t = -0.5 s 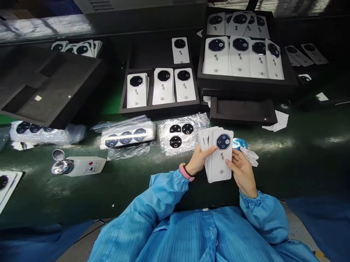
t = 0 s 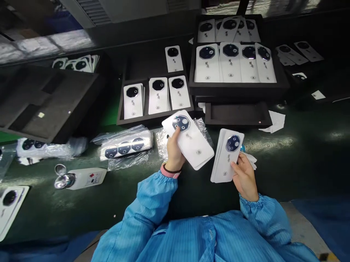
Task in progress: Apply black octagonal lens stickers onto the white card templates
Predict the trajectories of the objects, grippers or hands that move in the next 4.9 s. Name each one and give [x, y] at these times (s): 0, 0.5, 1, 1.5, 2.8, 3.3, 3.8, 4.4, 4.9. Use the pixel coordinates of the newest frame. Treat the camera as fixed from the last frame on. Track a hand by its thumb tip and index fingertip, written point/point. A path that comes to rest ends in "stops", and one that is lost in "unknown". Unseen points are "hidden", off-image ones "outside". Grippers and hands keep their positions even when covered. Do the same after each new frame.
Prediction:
stack of white cards with blue-filmed lenses: [189, 140] [232, 113] [235, 112] stops
white card with octagonal lens: [228, 156] [263, 171] [254, 165] [208, 177] [221, 178] [203, 183] [205, 185] stops
white card with octagonal lens: hidden hidden hidden hidden [191, 187] [184, 186] stops
blue protective film: hidden hidden hidden hidden [212, 166] [197, 170] stops
left hand: [182, 124]/[185, 124] [226, 106]/[226, 101] [233, 124]/[240, 124] [192, 183]/[194, 180] [193, 214]/[195, 198] [189, 213]/[189, 202] [199, 219]/[206, 203] [205, 213]/[215, 197] [205, 214]/[214, 197]
right hand: [231, 159]/[232, 151] [266, 173]/[262, 160] [262, 170]/[259, 160] [209, 182]/[211, 171] [219, 182]/[220, 170] [201, 194]/[195, 182] [198, 169]/[196, 170] [197, 161]/[196, 167] [195, 161]/[195, 165]

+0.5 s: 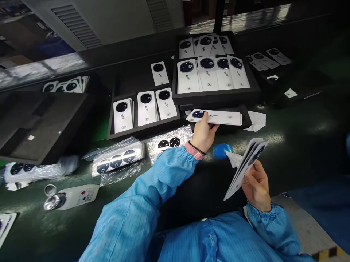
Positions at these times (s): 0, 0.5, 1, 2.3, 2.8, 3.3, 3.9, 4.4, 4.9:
white card with octagonal lens: [247, 168] [240, 163] [199, 180] [213, 180] [196, 188] [198, 189] stops
white card with octagonal lens: hidden hidden hidden [183, 193] [176, 193] stops
blue protective film: hidden hidden hidden [202, 170] [188, 175] stops
left hand: [206, 112]/[206, 108] [211, 128]/[220, 127] [180, 187]/[183, 184] [186, 220]/[188, 203] [181, 219]/[182, 208] [192, 224]/[198, 207] [199, 218]/[208, 200] stops
right hand: [245, 169]/[243, 158] [242, 167]/[241, 159] [196, 184]/[200, 174] [209, 184]/[210, 172] [193, 199]/[185, 187] [188, 174]/[186, 175] [186, 166]/[187, 172] stops

